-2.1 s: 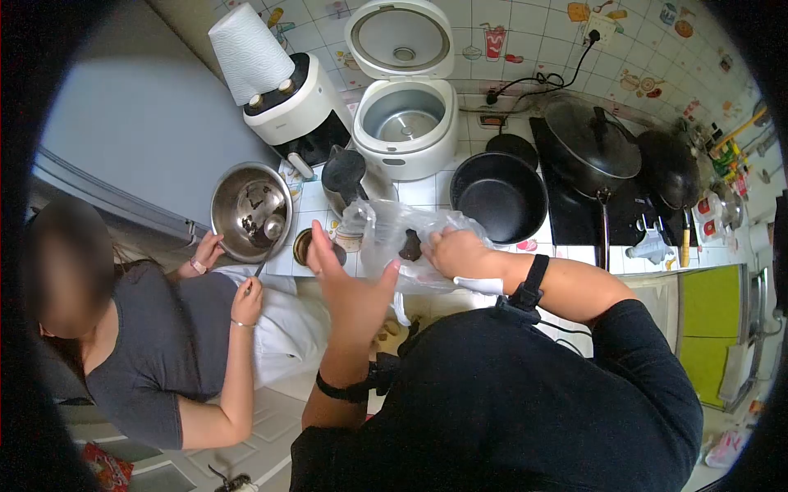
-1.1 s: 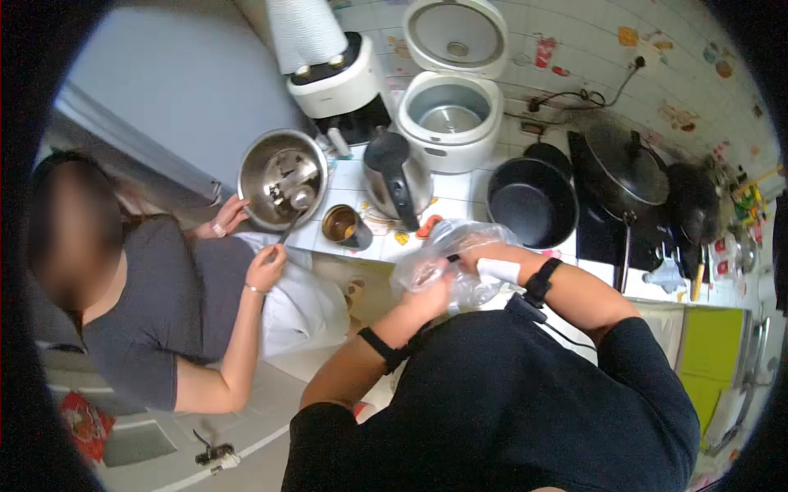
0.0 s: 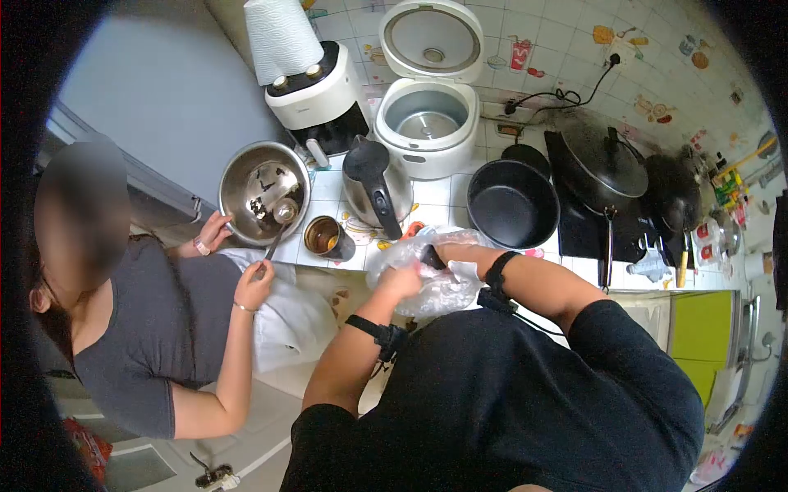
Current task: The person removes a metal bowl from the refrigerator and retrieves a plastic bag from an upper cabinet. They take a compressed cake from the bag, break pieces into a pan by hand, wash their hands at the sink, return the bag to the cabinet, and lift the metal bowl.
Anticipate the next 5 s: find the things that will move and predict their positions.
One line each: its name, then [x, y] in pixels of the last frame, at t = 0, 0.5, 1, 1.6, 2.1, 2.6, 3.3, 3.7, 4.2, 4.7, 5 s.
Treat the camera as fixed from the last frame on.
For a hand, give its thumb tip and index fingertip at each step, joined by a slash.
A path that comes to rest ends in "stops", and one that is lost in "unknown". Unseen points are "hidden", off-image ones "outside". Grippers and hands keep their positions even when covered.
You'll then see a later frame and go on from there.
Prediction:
clear plastic bag: [431, 276] [429, 270] [430, 268] [432, 264] [436, 259] [441, 259] [446, 264] [451, 264] [478, 249] [484, 195] [479, 212]
dark compressed tea cake: [433, 257] [429, 256] [431, 254] [430, 246] [435, 243] [439, 248] [455, 240] [460, 220] [458, 214] [520, 182] [524, 196]
left hand: [413, 284]/[416, 275] [417, 270]/[406, 253] [423, 275]/[409, 251] [424, 273]/[411, 252] [429, 268]/[410, 246] [423, 264]/[406, 253] [425, 247]/[414, 239] [436, 254]/[421, 255] [443, 256]/[432, 257] [481, 216]/[480, 196] [484, 230]/[490, 215]
right hand: [442, 268]/[436, 254] [440, 268]/[431, 250] [440, 265]/[433, 250] [442, 257]/[444, 245] [450, 250]/[447, 246] [454, 247]/[453, 243] [478, 244]/[461, 226] [476, 229]/[467, 210] [473, 221]/[463, 206] [527, 185]/[523, 185] [531, 197]/[534, 196]

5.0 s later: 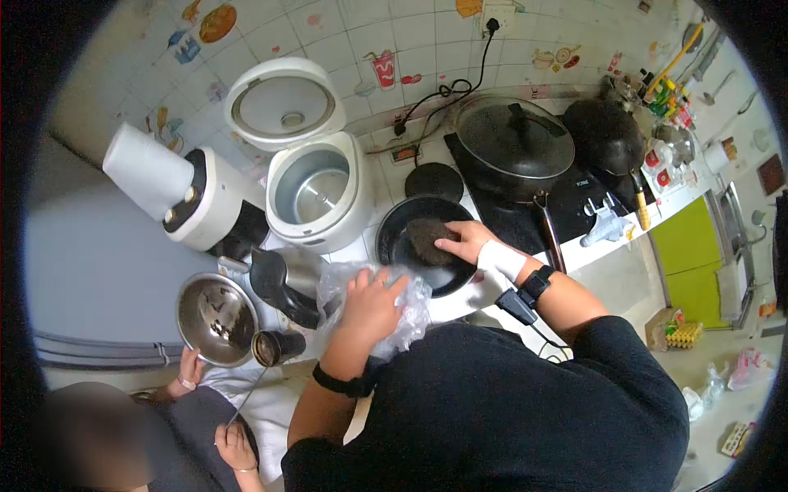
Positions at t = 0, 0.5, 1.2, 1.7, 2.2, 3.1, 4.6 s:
clear plastic bag: [376, 307] [403, 311] stops
left hand: [398, 305]/[399, 285] [410, 232]/[397, 234] [427, 239]/[427, 251] [422, 244]/[424, 250] [423, 243]/[423, 250] stops
right hand: [438, 242]/[443, 234] [435, 241]/[440, 230] [440, 258]/[447, 247] [438, 261]/[441, 253] [445, 259]/[446, 256] [436, 270]/[444, 255] [435, 255]/[435, 251]

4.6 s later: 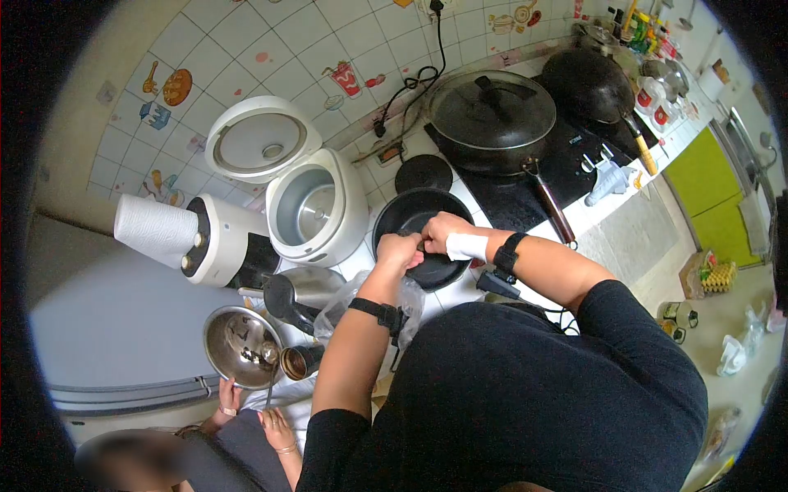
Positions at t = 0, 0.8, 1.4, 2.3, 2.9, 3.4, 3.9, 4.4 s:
left hand: [420, 234]/[417, 248] [414, 233]/[413, 247] [401, 237]/[398, 249] [413, 241]/[398, 220] [430, 252]/[423, 236] [426, 251]/[418, 226] [418, 239]/[418, 232] [411, 246]/[414, 225]
right hand: [428, 246]/[429, 242] [426, 251]/[431, 246] [441, 239]/[436, 220] [437, 233]/[446, 230] [432, 250]/[447, 235] [439, 254]/[443, 235] [442, 259]/[441, 235] [437, 240]/[437, 217]

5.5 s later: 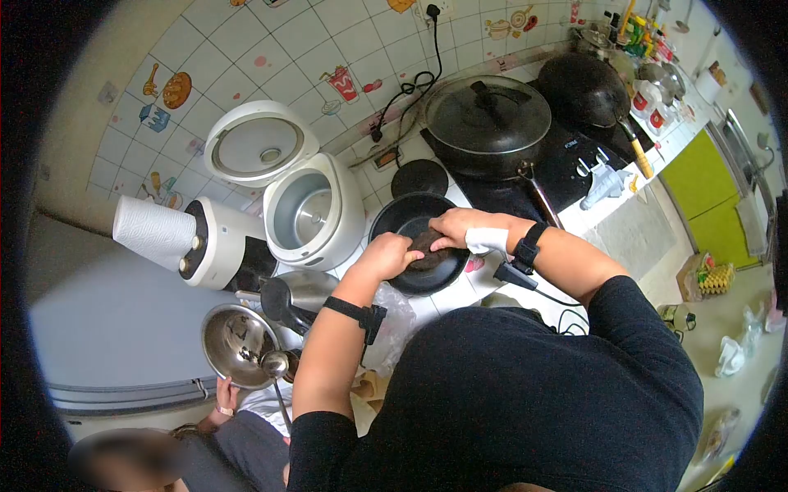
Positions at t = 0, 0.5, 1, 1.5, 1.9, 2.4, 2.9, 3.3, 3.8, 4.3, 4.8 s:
left hand: [423, 256]/[405, 252] [423, 253]/[404, 251] [419, 250]/[404, 246] [418, 252]/[416, 242] [419, 256]/[419, 251] [420, 256]/[419, 253] [418, 249]/[416, 247] [413, 236]/[409, 232] [414, 240]/[413, 234] [415, 243]/[412, 241] [411, 246]/[409, 242]

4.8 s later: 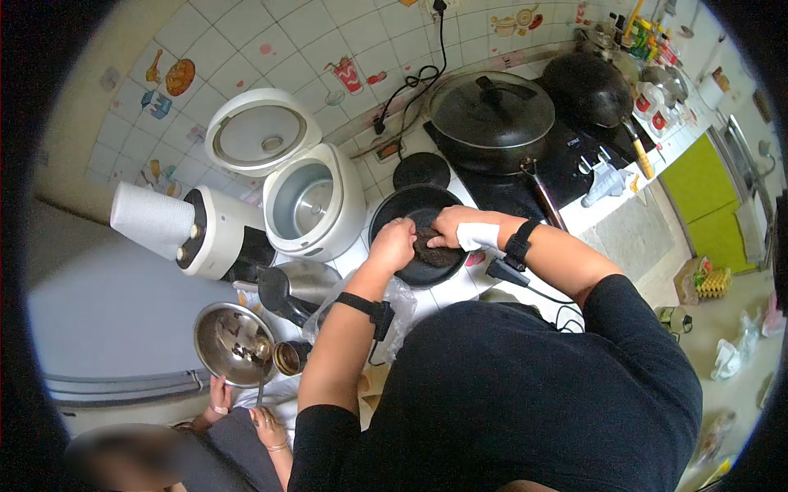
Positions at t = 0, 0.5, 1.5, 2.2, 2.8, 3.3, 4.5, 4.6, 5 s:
dark compressed tea cake: [435, 248] [436, 250] [431, 231] [421, 240] [418, 240] [416, 242] [416, 239] [416, 238] [395, 237]
left hand: [413, 237]/[411, 233] [412, 237]/[410, 236] [412, 232]/[415, 236] [425, 240]/[415, 228] [420, 239]/[413, 229] [415, 238]/[417, 222] [417, 230]/[406, 223] [415, 231]/[402, 224] [400, 235]/[380, 219]
right hand: [431, 245]/[446, 234] [431, 247]/[444, 236] [429, 209]/[444, 219] [424, 226]/[450, 228] [421, 225]/[447, 229] [420, 224]/[442, 232] [418, 224]/[439, 227] [418, 224]/[439, 225] [428, 222]/[447, 217]

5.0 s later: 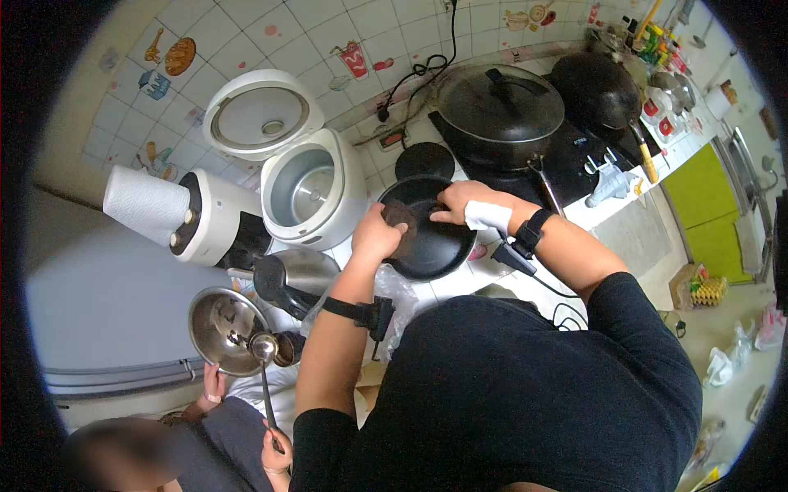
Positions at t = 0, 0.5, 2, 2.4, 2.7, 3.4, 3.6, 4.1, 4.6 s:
left hand: [403, 226]/[383, 209] [400, 224]/[383, 204] [387, 218]/[373, 201] [401, 224]/[394, 201] [407, 226]/[402, 202] [412, 233]/[403, 210] [413, 235]/[403, 213] stops
right hand: [433, 214]/[451, 210] [436, 211]/[434, 208] [437, 220]/[454, 215] [437, 219]/[437, 212] [425, 211]/[432, 204] [430, 219]/[435, 213] [432, 219]/[437, 216] [434, 222]/[437, 220] [441, 224]/[442, 220]

